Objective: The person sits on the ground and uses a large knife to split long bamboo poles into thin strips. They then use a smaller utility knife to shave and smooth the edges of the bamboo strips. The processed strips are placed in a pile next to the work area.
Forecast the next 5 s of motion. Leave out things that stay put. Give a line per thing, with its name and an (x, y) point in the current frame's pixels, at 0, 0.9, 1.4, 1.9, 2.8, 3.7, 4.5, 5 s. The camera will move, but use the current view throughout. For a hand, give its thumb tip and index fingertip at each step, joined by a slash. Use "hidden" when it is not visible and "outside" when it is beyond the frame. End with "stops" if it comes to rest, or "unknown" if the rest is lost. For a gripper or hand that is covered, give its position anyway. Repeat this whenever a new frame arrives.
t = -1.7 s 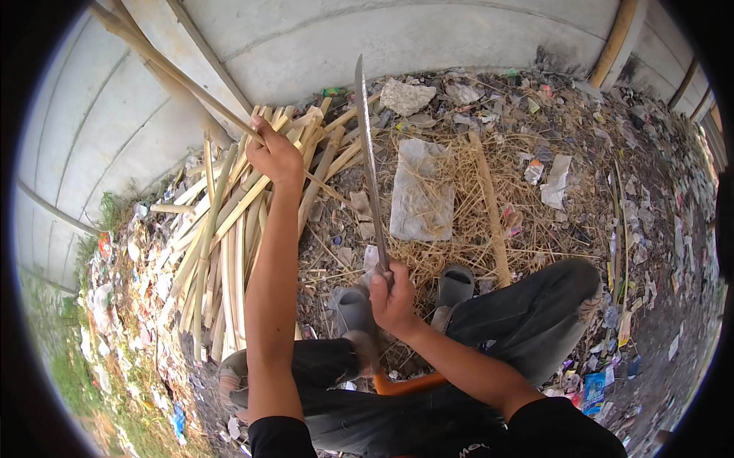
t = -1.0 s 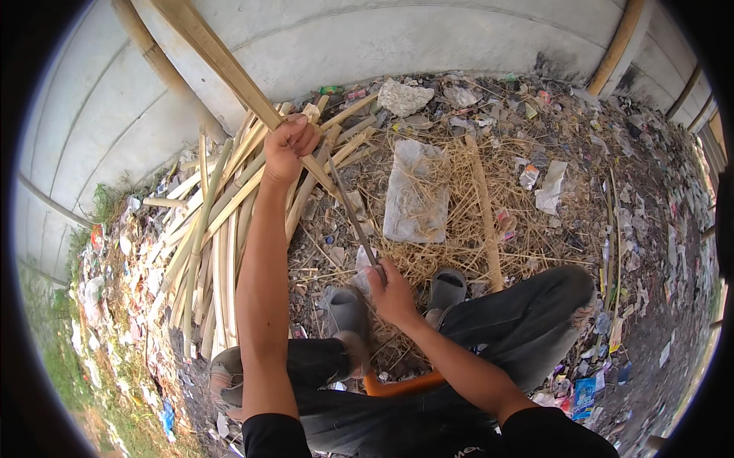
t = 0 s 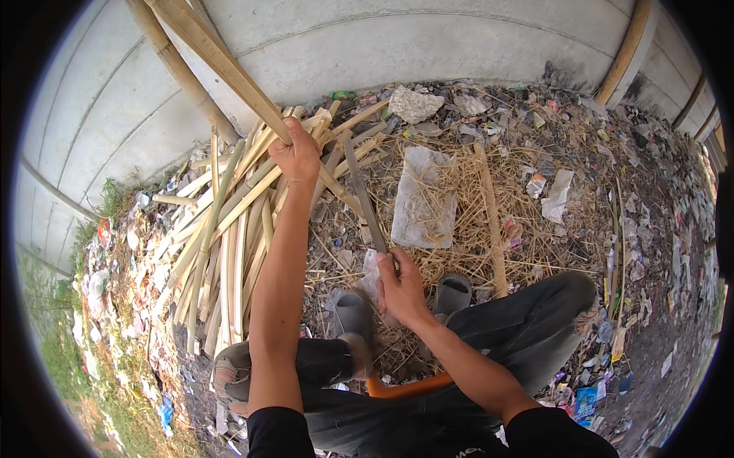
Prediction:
large steel machete: (368, 210) (363, 231) (359, 211) (376, 182) (368, 200) (354, 216) (363, 240) (373, 247)
right hand: (380, 257)/(378, 262) (370, 271)/(376, 262) (371, 276)/(378, 268) (371, 273)/(380, 257) (364, 279)/(371, 274) (359, 275)/(367, 275) (371, 270)/(365, 278) (375, 276)/(382, 277)

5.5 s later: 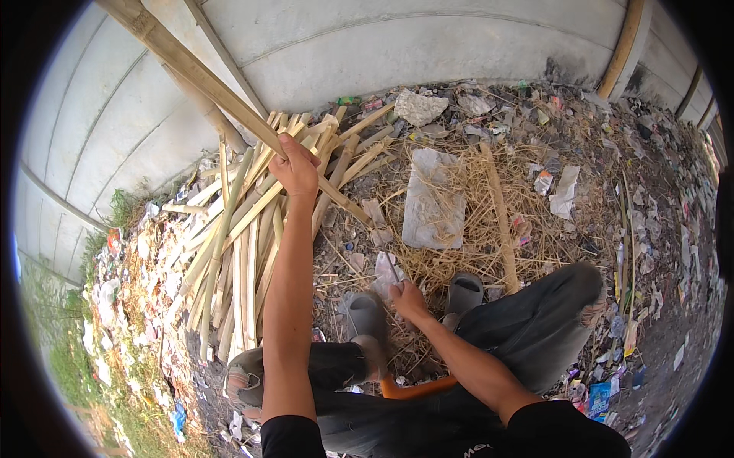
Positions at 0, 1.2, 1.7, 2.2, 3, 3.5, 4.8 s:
long flat bamboo strip: (286, 152) (301, 146) (308, 146) (292, 150) (302, 146) (283, 152) (294, 143)
large steel machete: (389, 260) (402, 185) (383, 187) (392, 266) (428, 174) (401, 174) (396, 192)
left hand: (281, 130)/(304, 158) (300, 129)/(318, 160) (307, 126)/(324, 158) (291, 124)/(309, 154) (301, 115)/(318, 135) (274, 125)/(300, 147) (285, 117)/(309, 136)
right hand: (389, 284)/(397, 288) (395, 267)/(390, 271) (388, 272)/(389, 275) (400, 287)/(407, 294) (447, 232)/(441, 241) (409, 242)/(396, 249) (398, 257)/(394, 260)

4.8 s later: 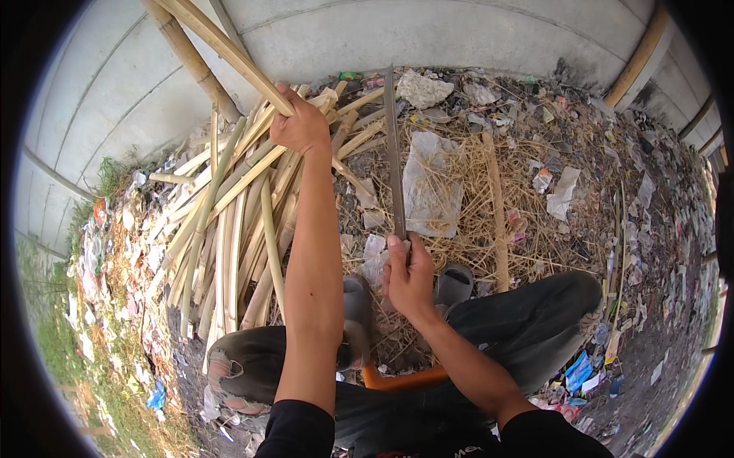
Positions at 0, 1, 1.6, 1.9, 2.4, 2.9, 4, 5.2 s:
long flat bamboo strip: (288, 111) (282, 115) (290, 107) (287, 113) (282, 112) (287, 114) (275, 118) (276, 117)
large steel machete: (396, 172) (391, 150) (438, 132) (377, 212) (397, 209) (389, 186) (419, 131) (350, 253)
left hand: (281, 82)/(305, 104) (269, 83)/(298, 114) (279, 77)/(304, 109) (277, 84)/(303, 113) (271, 81)/(298, 109) (278, 88)/(305, 124) (262, 90)/(292, 118) (262, 86)/(292, 113)
right hand: (392, 242)/(387, 245) (385, 228)/(381, 233) (405, 228)/(391, 228) (375, 253)/(375, 270) (391, 254)/(390, 263) (387, 242)/(387, 255) (392, 225)/(389, 226) (364, 260)/(366, 265)

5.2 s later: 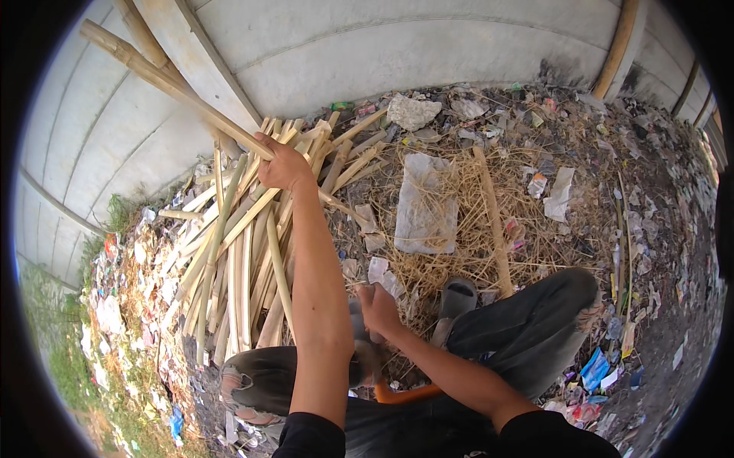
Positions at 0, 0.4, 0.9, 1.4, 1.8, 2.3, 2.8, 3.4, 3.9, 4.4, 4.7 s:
long flat bamboo strip: (271, 157) (263, 162) (266, 164) (269, 160) (273, 159) (268, 161) (258, 170) (267, 167) (274, 164) (263, 171) (244, 193)
large steel machete: (352, 277) (348, 221) (344, 226) (346, 247) (351, 214) (365, 203) (388, 192) (365, 207) (351, 272) (356, 267) (389, 260)
left hand: (255, 130)/(285, 152) (251, 134)/(279, 160) (253, 137)/(282, 163) (258, 132)/(286, 155) (263, 130)/(291, 152) (257, 133)/(285, 160) (243, 143)/(275, 167) (254, 142)/(283, 163) (262, 137)/(290, 160) (249, 145)/(281, 168) (229, 166)/(259, 183)
right hand: (365, 282)/(368, 288) (351, 283)/(358, 279) (353, 287)/(361, 289) (360, 285)/(368, 289) (359, 284)/(364, 285) (358, 284)/(363, 281) (368, 277)/(366, 278) (354, 287)/(360, 286) (347, 291)/(358, 292) (351, 291)/(361, 291) (385, 280)/(394, 284)

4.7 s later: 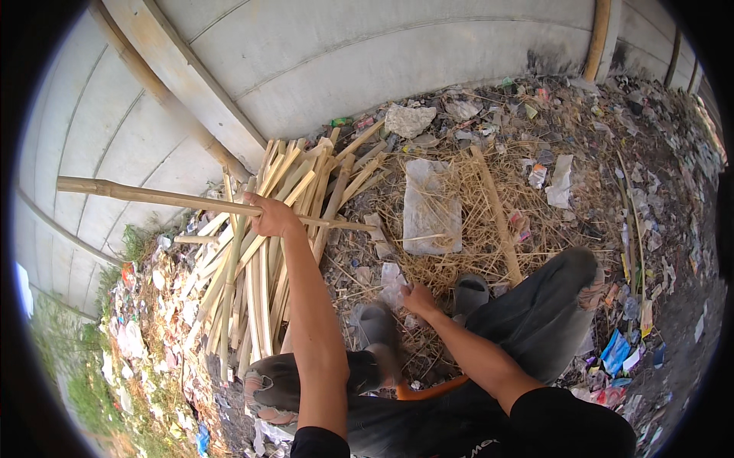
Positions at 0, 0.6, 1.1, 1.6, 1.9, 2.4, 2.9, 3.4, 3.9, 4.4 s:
long flat bamboo strip: (258, 212) (232, 222) (205, 183) (353, 377) (385, 402) (406, 374) (418, 347) (423, 343) (422, 341) (342, 312)
large steel machete: (397, 261) (589, 181) (572, 293) (542, 310) (542, 310) (542, 310) (542, 310) (542, 310) (542, 310) hidden
blue utility knife: hidden hidden (499, 333) (499, 333) (520, 316) (461, 305) (489, 291) (634, 372) (623, 386) (313, 296)
left hand: (243, 188)/(271, 202) (194, 215)/(215, 215) (155, 210)/(186, 181) (236, 414)/(262, 396) (308, 451)/(338, 411) (338, 426)/(380, 412) (432, 367)/(411, 340) (422, 365)/(411, 342) (419, 367)/(406, 342) (347, 329)/(342, 302)
right hand: (399, 284)/(408, 288) (590, 226)/(593, 217) (566, 309)/(576, 301) (500, 332)/(511, 319) (513, 314)/(517, 310) (473, 241)/(465, 222) (491, 230)/(501, 217) unknown

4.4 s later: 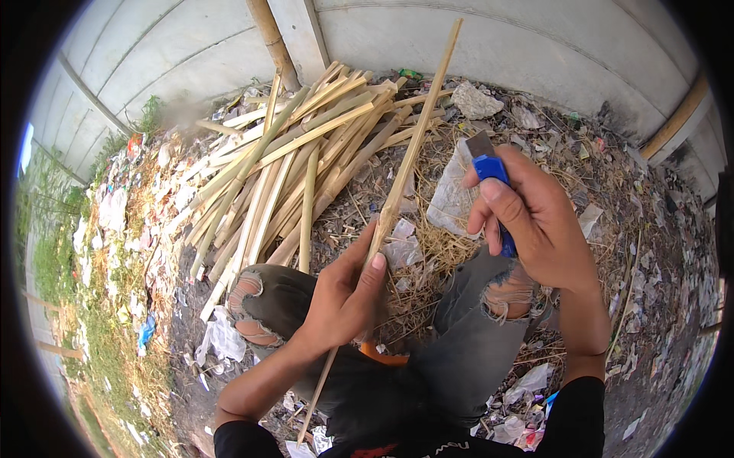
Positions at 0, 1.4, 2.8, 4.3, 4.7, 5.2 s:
long flat bamboo strip: (377, 243) (349, 220) (366, 235) (397, 261) (390, 262) (372, 245)
blue utility knife: (493, 189) (374, 186) (450, 98) (500, 97) (498, 91) (404, 205)
left hand: (380, 261)/(377, 234) (354, 250)/(340, 216) (368, 269)/(359, 232) (390, 290)/(386, 254) (390, 280)/(392, 247) (372, 263)/(380, 246)
right hand: (486, 186)/(472, 195) (372, 210)/(395, 193) (439, 107)/(458, 127) (485, 101)/(502, 125) (497, 102)/(508, 130) (393, 228)/(418, 219)

